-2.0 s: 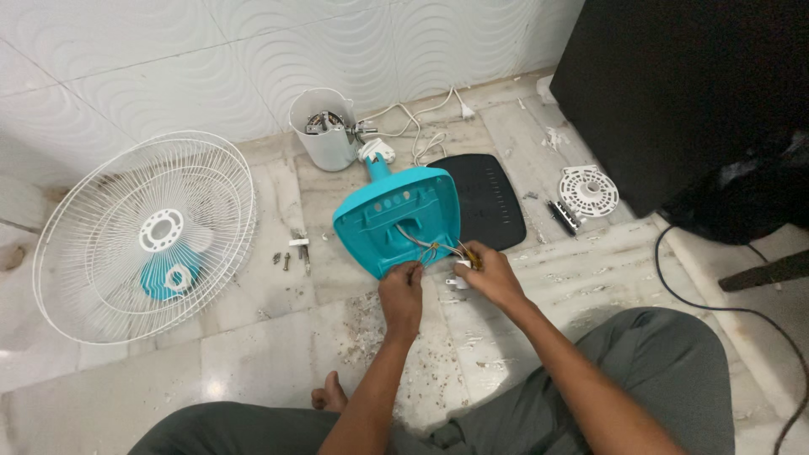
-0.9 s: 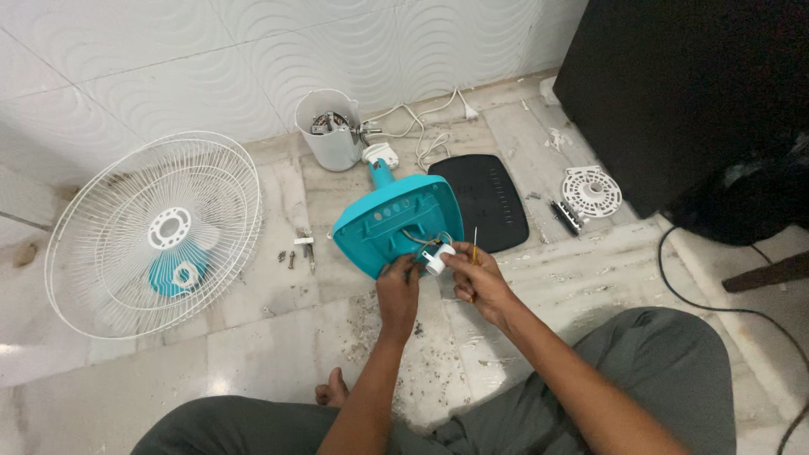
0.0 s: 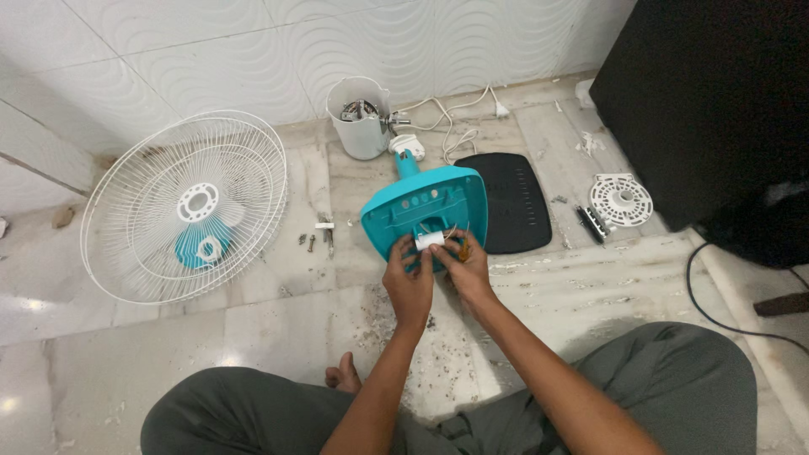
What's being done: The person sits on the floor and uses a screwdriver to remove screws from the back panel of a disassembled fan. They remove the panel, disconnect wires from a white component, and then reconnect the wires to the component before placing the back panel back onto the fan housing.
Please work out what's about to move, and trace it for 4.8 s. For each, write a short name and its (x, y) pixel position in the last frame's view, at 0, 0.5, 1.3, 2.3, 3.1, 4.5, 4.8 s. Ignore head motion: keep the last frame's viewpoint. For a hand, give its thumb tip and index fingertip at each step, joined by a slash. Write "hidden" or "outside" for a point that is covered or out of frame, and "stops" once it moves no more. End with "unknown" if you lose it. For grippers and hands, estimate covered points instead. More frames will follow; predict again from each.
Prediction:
yellow-handled screwdriver: (463, 252) (461, 253) (473, 259) (582, 244) (457, 251) (452, 241) (449, 243)
right hand: (432, 246)/(443, 235) (433, 249)/(442, 236) (446, 254)/(452, 239) (570, 251)/(572, 243) (430, 246)/(431, 240) (426, 237)/(429, 226) (424, 238)/(424, 232)

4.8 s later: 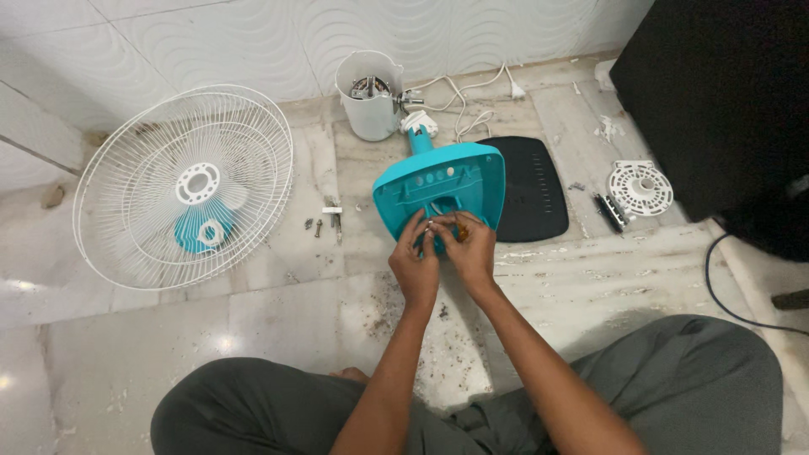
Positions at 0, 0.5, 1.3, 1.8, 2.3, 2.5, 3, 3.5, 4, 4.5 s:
yellow-handled screwdriver: (461, 230) (464, 228) (462, 226) (465, 231) (473, 234) (483, 244) (462, 268) (463, 263) (462, 262) (456, 262)
white cylindrical capacitor: (431, 224) (428, 226) (428, 222) (432, 231) (438, 235) (442, 238) stops
left hand: (431, 231)/(423, 210) (430, 228)/(425, 210) (407, 231)/(383, 217) (401, 219)/(401, 210) (409, 223)/(408, 212) (408, 222)/(406, 209) (410, 223)/(408, 215) stops
right hand: (436, 224)/(436, 218) (437, 226)/(435, 219) (434, 220)/(434, 214) (440, 227)/(440, 220) (443, 229)/(446, 216) (454, 238)/(468, 220) (462, 274)/(462, 261) (461, 267)/(462, 253) (458, 266)/(461, 250) (459, 260)/(449, 254)

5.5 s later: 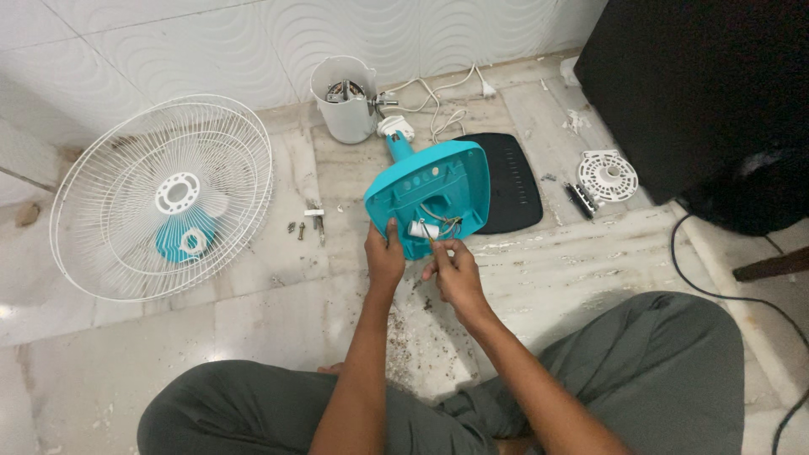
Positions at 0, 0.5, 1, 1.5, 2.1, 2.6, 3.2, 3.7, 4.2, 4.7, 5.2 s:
left hand: (392, 219)/(392, 214) (392, 220)/(392, 214) (392, 219)/(392, 214) (391, 219)/(390, 213) (426, 230)/(399, 213) stops

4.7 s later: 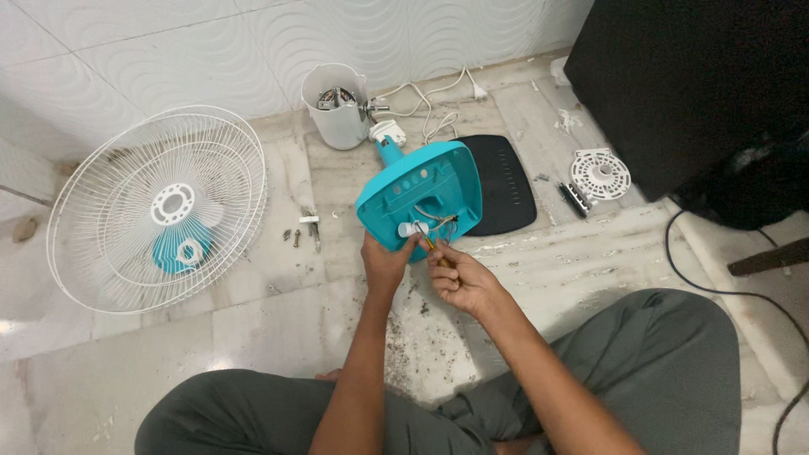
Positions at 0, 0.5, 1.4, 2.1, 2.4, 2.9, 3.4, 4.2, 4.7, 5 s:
left hand: (418, 233)/(393, 219) (419, 233)/(393, 216) (418, 231)/(394, 216) (417, 231)/(395, 214) (415, 230)/(395, 216) (409, 226)/(396, 220) (382, 217)/(391, 231) stops
right hand: (440, 238)/(422, 242) (429, 246)/(436, 243) (428, 243)/(434, 238) (428, 241)/(430, 242) (429, 244)/(435, 242) (434, 247)/(436, 237) (430, 247)/(432, 239) (428, 247)/(432, 238) stops

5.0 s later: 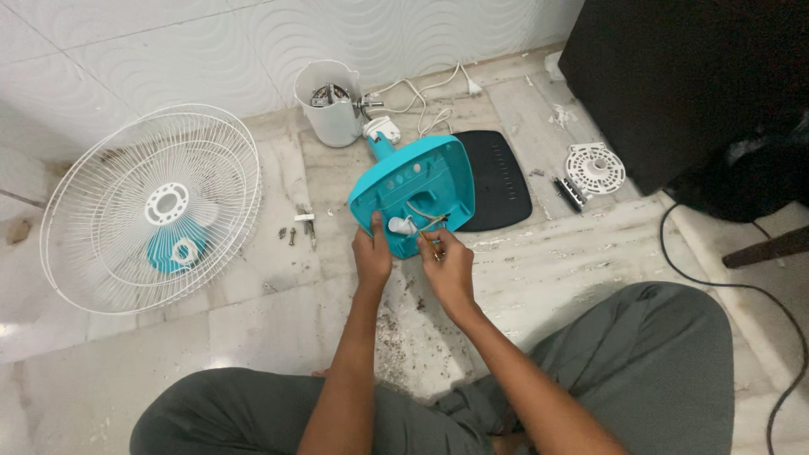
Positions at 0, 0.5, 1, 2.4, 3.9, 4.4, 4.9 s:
yellow-handled screwdriver: (432, 245) (473, 233) (468, 243) (476, 241) (448, 257) (519, 219) (529, 202)
left hand: (374, 213)/(383, 226) (406, 224)/(394, 219) (405, 221)/(396, 212) (406, 228)/(399, 222) (405, 232)/(396, 227) (400, 235)/(390, 227) (401, 230)/(374, 210)
right hand: (419, 238)/(422, 237) (466, 239)/(469, 237) (449, 252)/(449, 240) (454, 240)/(453, 238) (434, 262)/(436, 248) (495, 220)/(497, 217) (513, 213)/(516, 217)

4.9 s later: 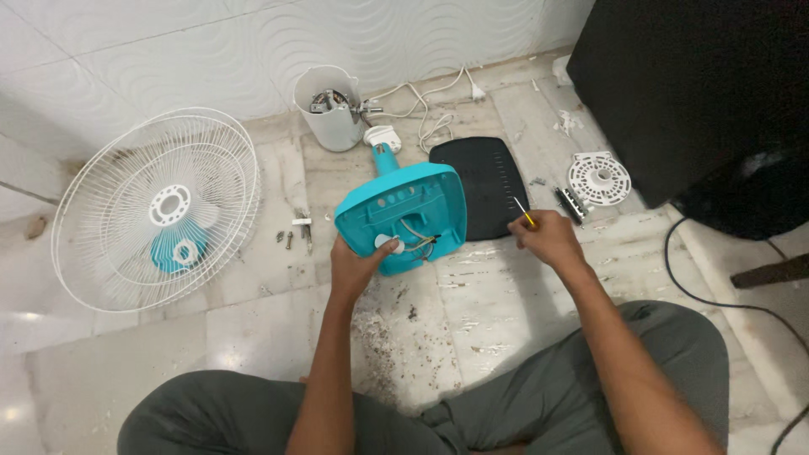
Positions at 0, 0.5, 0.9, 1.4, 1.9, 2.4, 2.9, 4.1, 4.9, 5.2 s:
yellow-handled screwdriver: (528, 217) (604, 187) (591, 198) (603, 196) (547, 211) (469, 238) (477, 241) (466, 222) (468, 213) (473, 213)
black switch block with white buttons: (570, 205) (573, 200) (573, 200) (578, 193) (494, 212) (419, 227) (420, 228) (398, 214) (400, 206) (402, 206)
left hand: (394, 242)/(368, 220) (379, 228)/(341, 219) (449, 254)/(433, 244) (429, 251)/(415, 241) (454, 256)/(435, 218) (401, 245)/(399, 235) (404, 255)/(405, 254) (380, 236)/(365, 218) (391, 226)/(346, 189) (393, 223)/(350, 193)
right hand: (511, 227)/(515, 231) (577, 208)/(591, 196) (567, 221)/(592, 203) (576, 210)/(594, 204) (507, 236)/(504, 204) (437, 242)/(436, 207) (445, 232)/(451, 217) (431, 217)/(431, 212) (431, 209)/(431, 204) (434, 207)/(443, 192)

